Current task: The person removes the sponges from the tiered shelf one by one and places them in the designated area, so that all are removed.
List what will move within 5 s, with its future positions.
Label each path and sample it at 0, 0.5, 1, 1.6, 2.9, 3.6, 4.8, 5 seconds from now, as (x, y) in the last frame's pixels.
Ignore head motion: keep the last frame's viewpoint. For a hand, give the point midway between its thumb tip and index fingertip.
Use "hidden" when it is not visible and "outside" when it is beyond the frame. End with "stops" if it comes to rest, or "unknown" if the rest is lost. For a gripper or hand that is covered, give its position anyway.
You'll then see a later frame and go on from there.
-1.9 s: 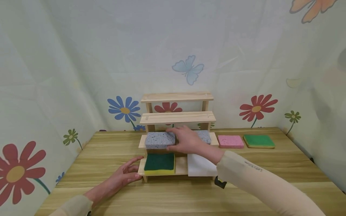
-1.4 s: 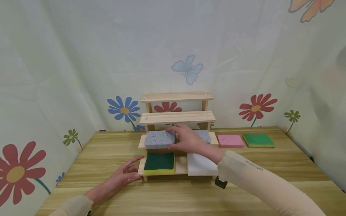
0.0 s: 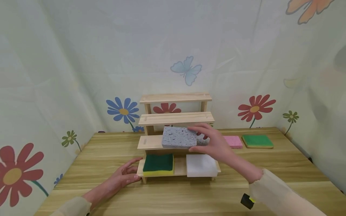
gray speckled sponge: (179, 137) (204, 135) (226, 136) (237, 138) (235, 155) (237, 158) stops
right hand: (185, 138) (209, 137) (229, 137) (240, 139) (236, 153) (237, 156) stops

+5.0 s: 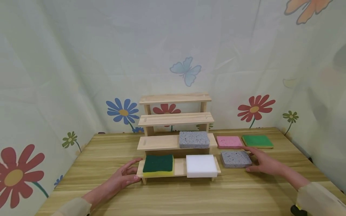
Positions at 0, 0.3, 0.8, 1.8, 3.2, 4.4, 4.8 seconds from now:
gray speckled sponge: (194, 139) (194, 139) (194, 139) (194, 139) (194, 139) (208, 140) (221, 138)
right hand: (238, 156) (237, 153) (232, 145) (208, 135) (196, 138) (211, 138) (224, 136)

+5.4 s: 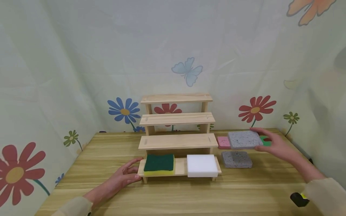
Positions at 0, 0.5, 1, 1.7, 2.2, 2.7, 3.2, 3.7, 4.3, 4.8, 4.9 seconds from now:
gray speckled sponge: (245, 139) (256, 141) (262, 144) (268, 155) (268, 158) stops
right hand: (246, 137) (257, 140) (263, 143) (268, 152) (269, 156) (269, 157) (269, 157) (270, 154) (261, 142) (245, 134) (240, 134)

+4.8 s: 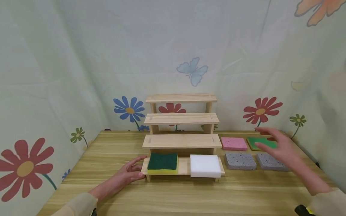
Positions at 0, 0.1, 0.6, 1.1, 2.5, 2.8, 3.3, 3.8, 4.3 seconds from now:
right hand: (249, 136) (245, 135) (217, 136) (191, 145) (169, 158) (168, 159) (168, 160) (169, 158) (171, 155)

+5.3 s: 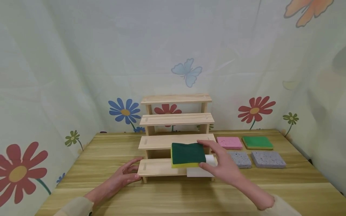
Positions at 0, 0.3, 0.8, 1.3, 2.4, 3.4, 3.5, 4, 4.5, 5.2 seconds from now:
dark green and yellow sponge: (188, 155) (199, 154) (216, 158) (232, 165) (247, 180) (246, 184) (246, 184) (246, 183) (245, 186) (245, 186)
right hand: (193, 151) (204, 151) (221, 156) (234, 162) (249, 176) (248, 180) (248, 180) (248, 179) (247, 177) (232, 166)

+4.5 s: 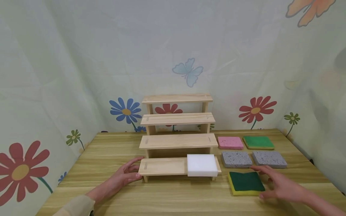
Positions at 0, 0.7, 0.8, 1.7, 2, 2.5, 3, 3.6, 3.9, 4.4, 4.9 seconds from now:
white sponge: (202, 165) (202, 165) (202, 165) (202, 165) (202, 165) (202, 165) (202, 164) (210, 162) (218, 161) (236, 161) (256, 164)
right hand: (247, 177) (233, 166) (229, 165) (209, 160) (207, 160) (205, 162) (205, 161) (213, 159) (220, 158) (237, 159) (257, 163)

